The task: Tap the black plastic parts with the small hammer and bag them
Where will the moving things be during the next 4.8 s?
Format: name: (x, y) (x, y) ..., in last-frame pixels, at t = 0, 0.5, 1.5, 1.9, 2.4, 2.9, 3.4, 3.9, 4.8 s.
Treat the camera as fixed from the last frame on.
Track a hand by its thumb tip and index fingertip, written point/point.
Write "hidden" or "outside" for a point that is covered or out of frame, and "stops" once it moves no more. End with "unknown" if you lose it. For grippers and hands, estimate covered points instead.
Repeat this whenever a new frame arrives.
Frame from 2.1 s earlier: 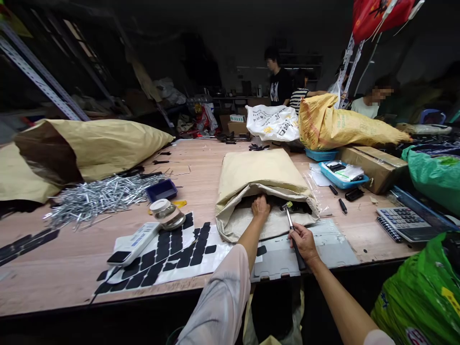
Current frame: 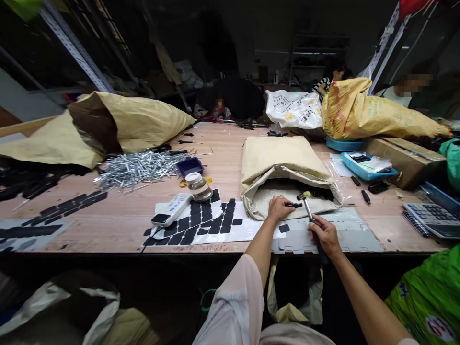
small hammer: (311, 219) (312, 218) (317, 217) (322, 214) (322, 215) (319, 214) (315, 216) (311, 218) (315, 218)
black plastic part: (293, 205) (292, 202) (299, 260) hidden hidden hidden hidden hidden hidden
black plastic part: hidden hidden hidden hidden (296, 187) (289, 203) (291, 205) stops
left hand: (294, 208)/(294, 205) (289, 199)/(288, 206) (303, 253)/(302, 245) (306, 190)/(299, 187) (301, 189)/(297, 189) (290, 202)/(289, 199) (293, 207)/(292, 204) stops
right hand: (309, 223)/(306, 215) (310, 220)/(309, 215) (316, 218)/(313, 213) (319, 215)/(316, 211) (319, 215)/(316, 213) (318, 215)/(315, 213) (312, 218)/(310, 213) (309, 219)/(308, 213) (312, 224)/(310, 214)

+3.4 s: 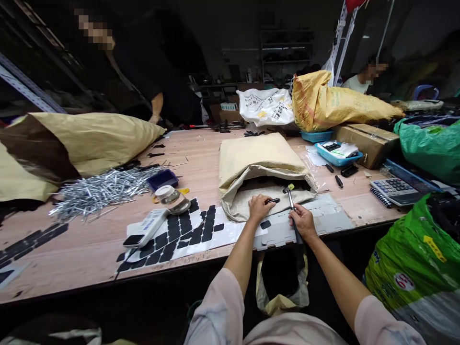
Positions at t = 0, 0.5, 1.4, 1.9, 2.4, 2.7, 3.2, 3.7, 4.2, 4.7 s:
left hand: (274, 203)/(273, 201) (275, 206)/(274, 203) (275, 205)/(275, 201) (276, 205)/(275, 201) (273, 201)/(272, 204) (272, 211)/(274, 212) (284, 291)/(283, 286) (262, 188)/(261, 186) (251, 183)/(251, 180) (255, 192)/(257, 191)
right hand: (290, 210)/(289, 206) (287, 212)/(287, 206) (290, 216)/(288, 207) (286, 223)/(283, 212) (290, 206)/(289, 201) (294, 202)/(293, 199) stops

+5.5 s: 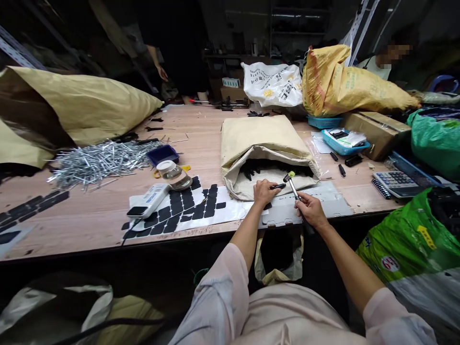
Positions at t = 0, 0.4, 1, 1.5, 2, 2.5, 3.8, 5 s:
black plastic part: hidden hidden hidden hidden hidden hidden (277, 186) (282, 241)
left hand: (280, 189)/(278, 185) (280, 189)/(279, 185) (275, 188)/(275, 187) (277, 255)/(275, 252) (273, 191)/(272, 196) (247, 175)/(245, 179) (277, 189)/(277, 185) (281, 247)/(282, 243)

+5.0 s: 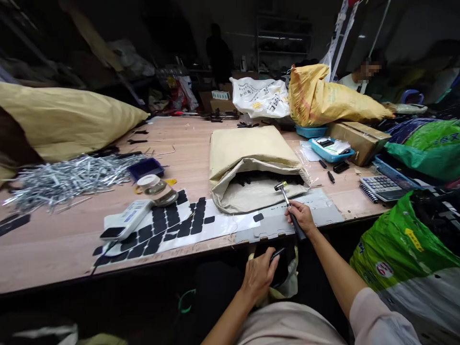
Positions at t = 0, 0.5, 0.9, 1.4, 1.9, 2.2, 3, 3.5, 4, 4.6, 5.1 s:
left hand: (276, 261)/(276, 257) (249, 185)/(249, 189) (241, 182)/(239, 179) (263, 202)/(263, 197) (268, 200)/(266, 197) (268, 200)/(266, 197) (264, 202)/(263, 201) (277, 281)/(276, 269) (253, 178)/(247, 181) (265, 200)/(264, 196) (267, 199)/(266, 196)
right hand: (288, 207)/(286, 203) (286, 208)/(284, 203) (286, 208)/(283, 203) (287, 208)/(284, 203) (283, 210)/(280, 202) (280, 213)/(277, 206) (287, 204)/(286, 199) (289, 205)/(287, 200) (288, 203)/(286, 199) (289, 203)/(286, 198) (287, 208)/(283, 200)

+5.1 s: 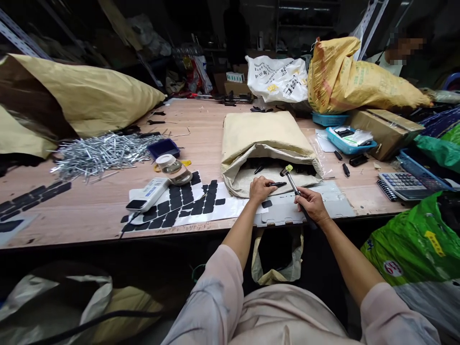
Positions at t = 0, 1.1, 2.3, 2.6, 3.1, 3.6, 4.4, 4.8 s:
small hammer: (298, 194) (297, 193) (294, 195) (292, 196) (288, 195) (295, 192) stops
black plastic part: (277, 185) (286, 216) hidden hidden hidden hidden hidden hidden
black plastic part: hidden hidden (271, 186) (272, 185) (272, 186) (276, 194) hidden hidden
left hand: (276, 187)/(275, 184) (284, 217)/(283, 212) (273, 189)/(272, 184) (274, 188)/(273, 185) (275, 188)/(273, 185) (278, 198)/(277, 195) (274, 165)/(272, 164) (272, 180)/(273, 178)
right hand: (295, 198)/(292, 189) (296, 193)/(294, 189) (292, 198)/(289, 191) (290, 201)/(287, 191) (287, 201)/(283, 192) (296, 192)/(293, 189) (292, 194)/(290, 189) (292, 194)/(290, 189)

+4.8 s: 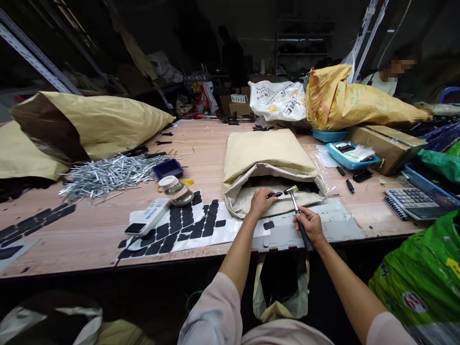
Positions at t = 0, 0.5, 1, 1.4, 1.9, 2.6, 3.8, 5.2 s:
small hammer: (298, 212) (297, 215) (291, 218) (298, 207) (300, 206) (298, 206) (299, 209) (300, 210)
black plastic part: (275, 195) (276, 205) (275, 204) (275, 205) (281, 221) hidden hidden hidden
black plastic part: hidden hidden hidden hidden hidden hidden (278, 201) (292, 250)
left hand: (275, 198)/(275, 195) (276, 207)/(277, 203) (277, 207)/(277, 204) (278, 206)/(277, 204) (284, 225)/(282, 220) (262, 182)/(259, 181) (275, 203)/(276, 200) (287, 250)/(289, 244)
right hand: (296, 214)/(294, 208) (295, 222)/(292, 212) (289, 226)/(286, 214) (296, 209)/(294, 202) (297, 207)/(296, 201) (295, 208)/(293, 203) (298, 211)/(294, 204) (298, 210)/(296, 206)

